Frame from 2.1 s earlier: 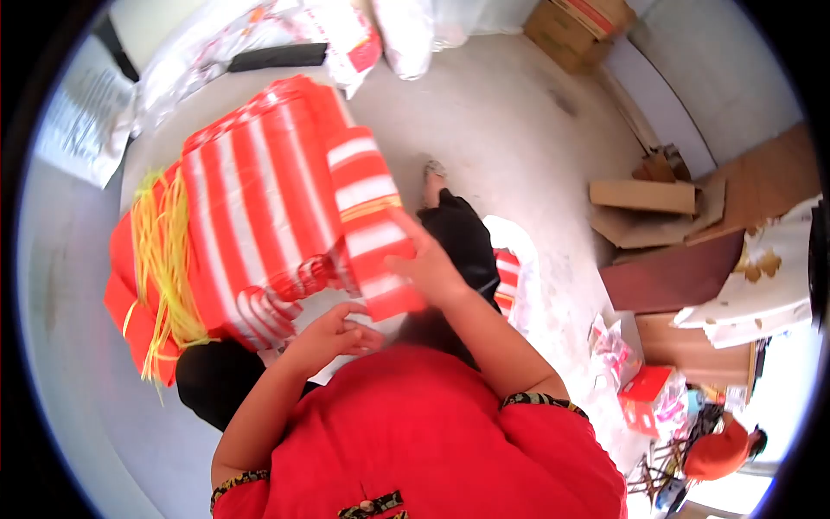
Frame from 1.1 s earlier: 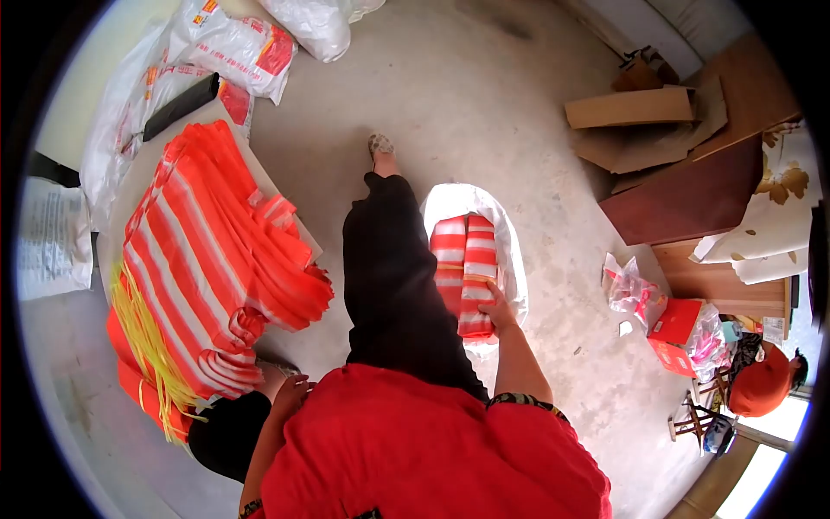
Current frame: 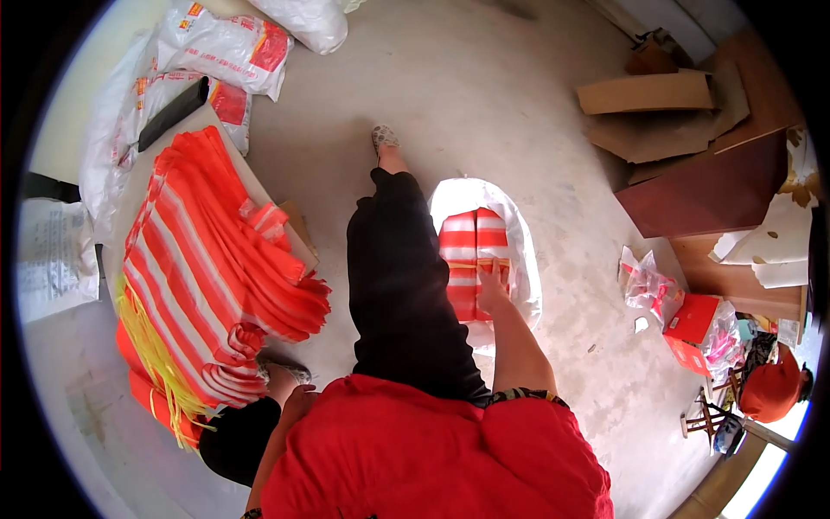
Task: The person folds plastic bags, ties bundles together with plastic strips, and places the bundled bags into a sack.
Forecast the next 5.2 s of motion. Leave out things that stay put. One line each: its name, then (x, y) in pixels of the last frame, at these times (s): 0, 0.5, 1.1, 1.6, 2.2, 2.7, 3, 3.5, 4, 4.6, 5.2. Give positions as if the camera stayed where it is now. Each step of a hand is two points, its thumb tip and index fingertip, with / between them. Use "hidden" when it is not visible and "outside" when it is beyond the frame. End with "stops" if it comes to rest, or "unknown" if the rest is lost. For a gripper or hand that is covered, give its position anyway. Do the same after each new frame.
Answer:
tied bundle of red-and-white striped bags: (493, 259) (491, 248) (458, 276) (458, 276) (458, 276) (458, 276) hidden hidden hidden hidden hidden
batch of red-and-white striped plastic bags: (185, 266) (185, 266) (185, 266) (185, 266) (185, 266) (185, 266) (185, 266) (185, 266) (185, 266) (185, 266) (189, 295)
left hand: (316, 396)/(314, 389) (319, 395)/(315, 386) (320, 389)/(317, 381) (317, 391)/(314, 379) (326, 389)/(322, 374) (327, 375)/(335, 375) (325, 396)/(328, 383) (319, 398)/(321, 384) (321, 401)/(319, 387) (322, 400)/(319, 387) (251, 390)/(251, 370)
right hand: (480, 297)/(479, 266) (473, 286)/(478, 262) (373, 213)/(381, 186) (352, 228)/(359, 203) (359, 226)/(367, 211) (341, 250)/(341, 225) (344, 236)/(346, 216) (317, 250)/(306, 233) (240, 286)/(235, 257) (248, 313)/(240, 274) (245, 342)/(238, 325)

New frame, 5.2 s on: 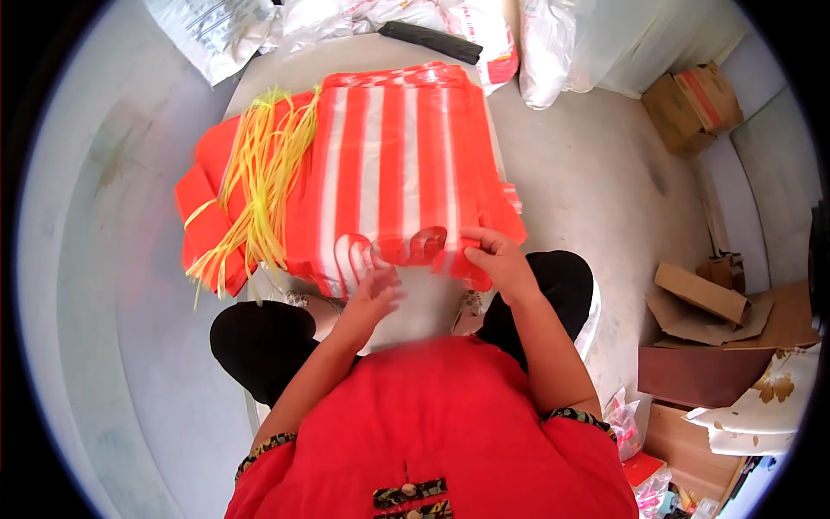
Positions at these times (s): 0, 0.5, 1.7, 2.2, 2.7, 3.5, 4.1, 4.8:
batch of red-and-white striped plastic bags: (390, 173) (394, 168) (385, 159) (382, 157) (383, 160) (378, 165) (385, 155) (386, 156)
left hand: (391, 288)/(393, 274) (383, 250)/(387, 248) (327, 234)/(334, 225) (296, 185)/(302, 176) (313, 248)/(301, 231) (289, 252)/(297, 240) (333, 214)/(319, 208) (371, 236)/(381, 218)
right hand: (467, 251)/(459, 235) (473, 225)/(467, 210) (393, 227)/(388, 220) (400, 206)/(391, 210) (388, 234)/(385, 227) (310, 294)/(298, 287) (396, 214)/(399, 196) (412, 220)/(410, 198)

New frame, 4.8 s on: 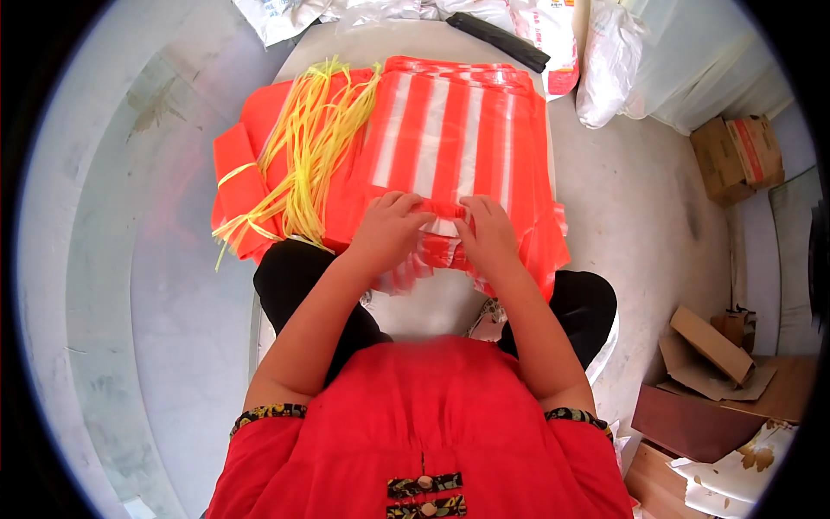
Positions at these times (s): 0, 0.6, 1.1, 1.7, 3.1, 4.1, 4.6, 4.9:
left hand: (416, 232)/(430, 216) (416, 243)/(438, 217) (417, 234)/(441, 218) (411, 235)/(438, 220) (419, 241)/(427, 229) (421, 225)/(433, 203) (414, 219)/(429, 201) (407, 212)/(422, 193)
right hand: (461, 223)/(463, 202) (449, 247)/(447, 237) (533, 230)/(535, 212) (500, 268)/(522, 235) (462, 211)/(454, 197) (457, 233)/(451, 213) (460, 229)/(449, 207) (464, 222)/(452, 201)

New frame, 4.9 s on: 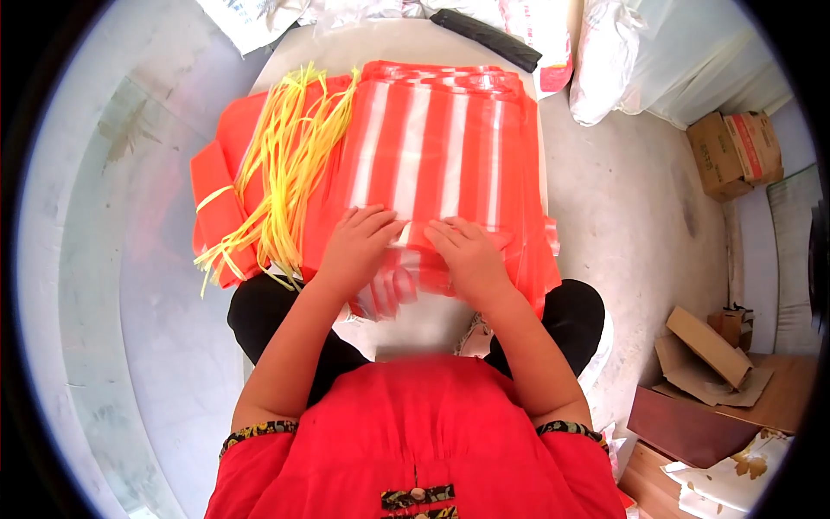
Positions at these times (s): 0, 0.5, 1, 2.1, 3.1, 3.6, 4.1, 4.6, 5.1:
batch of red-and-white striped plastic bags: (432, 158) (435, 209) (426, 204) (430, 200) (445, 234) (440, 233) (441, 231) (439, 241) (446, 224)
left hand: (385, 241)/(401, 221) (382, 290)/(396, 274) (374, 248)/(366, 242) (372, 265)/(390, 237) (366, 231)/(361, 236) (363, 235)/(359, 234) (389, 275)/(400, 234) (382, 275)/(393, 241) (412, 250)/(431, 212)
right hand: (447, 251)/(433, 229) (465, 296)/(461, 281) (467, 226)/(474, 230) (512, 257)/(496, 238) (527, 214)/(532, 210) (522, 213)/(523, 205) (476, 270)/(475, 228) (503, 265)/(497, 241) (457, 250)/(443, 209)

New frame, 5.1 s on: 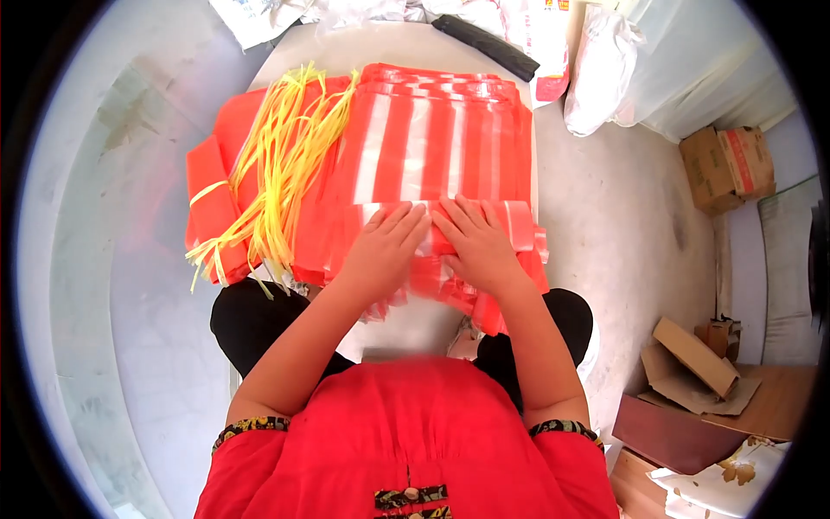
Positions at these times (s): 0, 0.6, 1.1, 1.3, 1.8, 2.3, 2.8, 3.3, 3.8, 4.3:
batch of red-and-white striped plastic bags: (438, 228) (476, 210) (458, 241) (456, 241) (452, 220) (447, 221) (451, 222) (450, 231) (446, 225) (441, 225)
left hand: (404, 253)/(425, 216) (396, 263)/(398, 240) (418, 299)/(407, 262) (429, 315)/(413, 255) (426, 298)/(442, 244) (421, 292)/(439, 257) (440, 309)/(444, 259) (419, 303)/(434, 267) (427, 322)/(448, 286) (385, 271)/(385, 247)
right hand: (448, 254)/(436, 214) (570, 206)/(568, 185) (459, 302)/(464, 278) (456, 297)/(450, 279) (442, 271)/(432, 260) (468, 227)/(454, 212) (433, 271)/(427, 232) (461, 192)/(474, 160) (448, 239)/(469, 196) (435, 233)/(470, 181)

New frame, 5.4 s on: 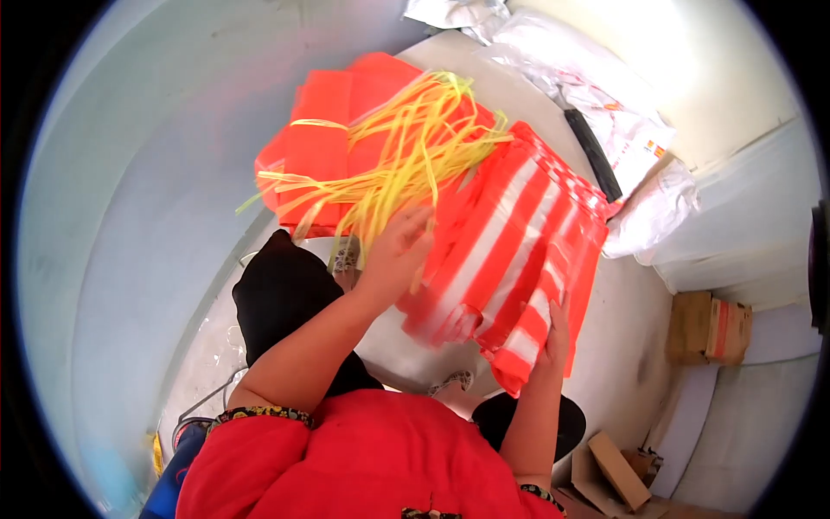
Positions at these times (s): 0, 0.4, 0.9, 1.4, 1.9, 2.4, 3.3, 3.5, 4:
yellow plastic tying strip: (433, 210) (490, 256) (518, 272) (534, 277) (536, 274) (551, 272) (547, 291) (542, 295) (547, 305)
left hand: (429, 233)/(431, 210) (501, 304)/(494, 319) (534, 318)/(545, 282) (531, 321)/(545, 292) (526, 316)/(544, 290) (517, 282)/(523, 274) (538, 298)/(541, 290) (542, 296)/(537, 294) (546, 303)/(542, 303)
right hand: (552, 301)/(559, 287) (544, 300)/(553, 282) (558, 321)/(573, 303) (578, 346)/(582, 334) (590, 312)/(578, 301) (546, 293)/(545, 276) (544, 297)/(538, 296) (546, 307)/(548, 296) (542, 315)/(542, 314)

